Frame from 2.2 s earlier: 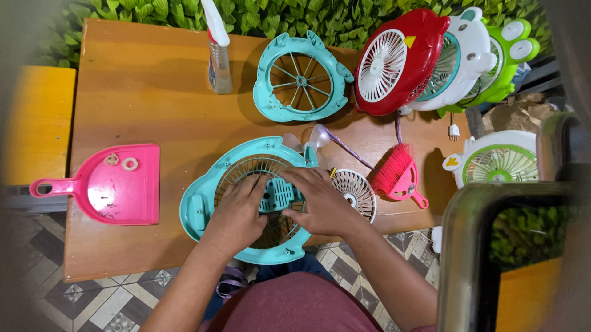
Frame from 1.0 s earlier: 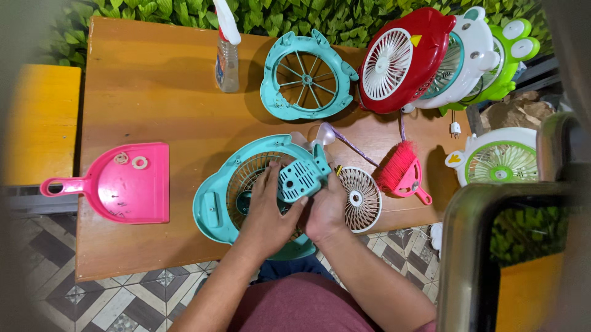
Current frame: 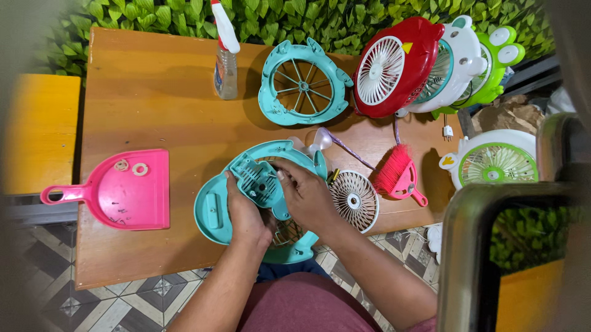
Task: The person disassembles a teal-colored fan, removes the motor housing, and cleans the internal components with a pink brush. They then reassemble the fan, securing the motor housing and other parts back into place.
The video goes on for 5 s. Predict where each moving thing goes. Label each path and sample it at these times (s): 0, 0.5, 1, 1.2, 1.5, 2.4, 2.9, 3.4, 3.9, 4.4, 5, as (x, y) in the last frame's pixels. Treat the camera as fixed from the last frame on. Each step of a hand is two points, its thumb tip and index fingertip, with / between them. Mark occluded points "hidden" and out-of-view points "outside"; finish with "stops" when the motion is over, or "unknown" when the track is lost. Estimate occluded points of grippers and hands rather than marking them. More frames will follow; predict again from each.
teal slotted motor cover: (260, 183) (262, 187) (265, 190) (269, 190) (273, 192) (282, 187) (285, 182) (274, 167) (283, 171) (278, 180) (293, 177)
left hand: (228, 173)/(255, 162) (237, 178)/(259, 168) (249, 187)/(263, 177) (251, 187)/(267, 177) (257, 190)/(271, 184) (280, 191)/(283, 190) (276, 181)/(285, 186) (260, 170)/(269, 174) (250, 184)/(259, 184) (275, 185)/(272, 185) (279, 191)/(284, 194)
right hand: (280, 173)/(275, 160) (276, 181)/(277, 176) (281, 188)/(278, 182) (282, 189)/(279, 183) (285, 192)/(283, 184) (298, 188)/(289, 174) (297, 179)/(288, 170) (270, 190)/(275, 141) (286, 194)/(278, 153) (289, 211)/(281, 162) (292, 206)/(294, 168)

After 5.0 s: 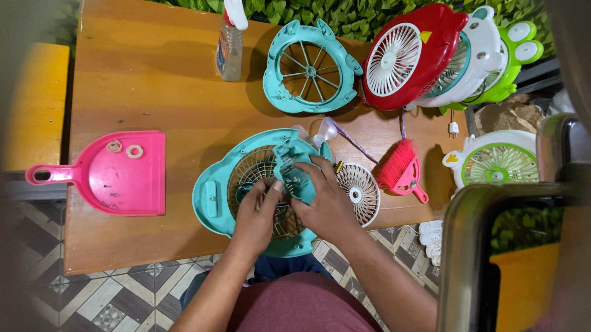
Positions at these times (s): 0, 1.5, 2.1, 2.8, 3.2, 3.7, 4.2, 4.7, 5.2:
teal slotted motor cover: (295, 171) (314, 181) (310, 182) (285, 177) (303, 167) (307, 166) (313, 165) (317, 162) (317, 161)
left hand: (280, 185)/(284, 188) (320, 202)/(310, 200) (298, 192)/(301, 196) (268, 177)/(276, 184) (133, 168)/(129, 176) (143, 163)/(125, 165) (132, 140)/(117, 141) (136, 118)/(129, 117) (121, 121)/(120, 130)
right hand: (292, 201)/(297, 162) (323, 203)/(323, 194) (312, 197)/(311, 192) (282, 203)/(283, 172) (292, 189)/(304, 166) (295, 188)/(306, 167) (300, 187)/(313, 167) (305, 183)/(318, 166) (303, 183)/(316, 164)

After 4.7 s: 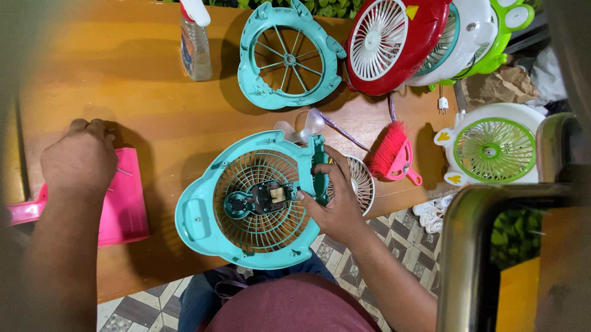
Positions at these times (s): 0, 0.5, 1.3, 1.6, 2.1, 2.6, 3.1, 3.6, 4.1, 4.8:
teal slotted motor cover: (313, 172) (313, 171) (323, 167) (343, 150) (329, 150) (329, 176) stops
yellow and black screwdriver: hidden hidden hidden hidden hidden (341, 163) (333, 159) stops
left hand: (108, 137)/(99, 137) (91, 144)/(91, 153) (112, 196)/(106, 198) (147, 208)/(142, 206) (243, 224)/(243, 219) (242, 226)/(237, 212) (241, 228)/(237, 215) stops
right hand: (302, 194)/(315, 174) (300, 194)/(312, 173) (310, 192)/(324, 169) (331, 169)/(345, 147) (333, 172)/(331, 145) (345, 158)/(349, 156) (335, 159)/(337, 159) (329, 162)/(332, 162) (331, 171)/(333, 163) (336, 164)/(337, 161)

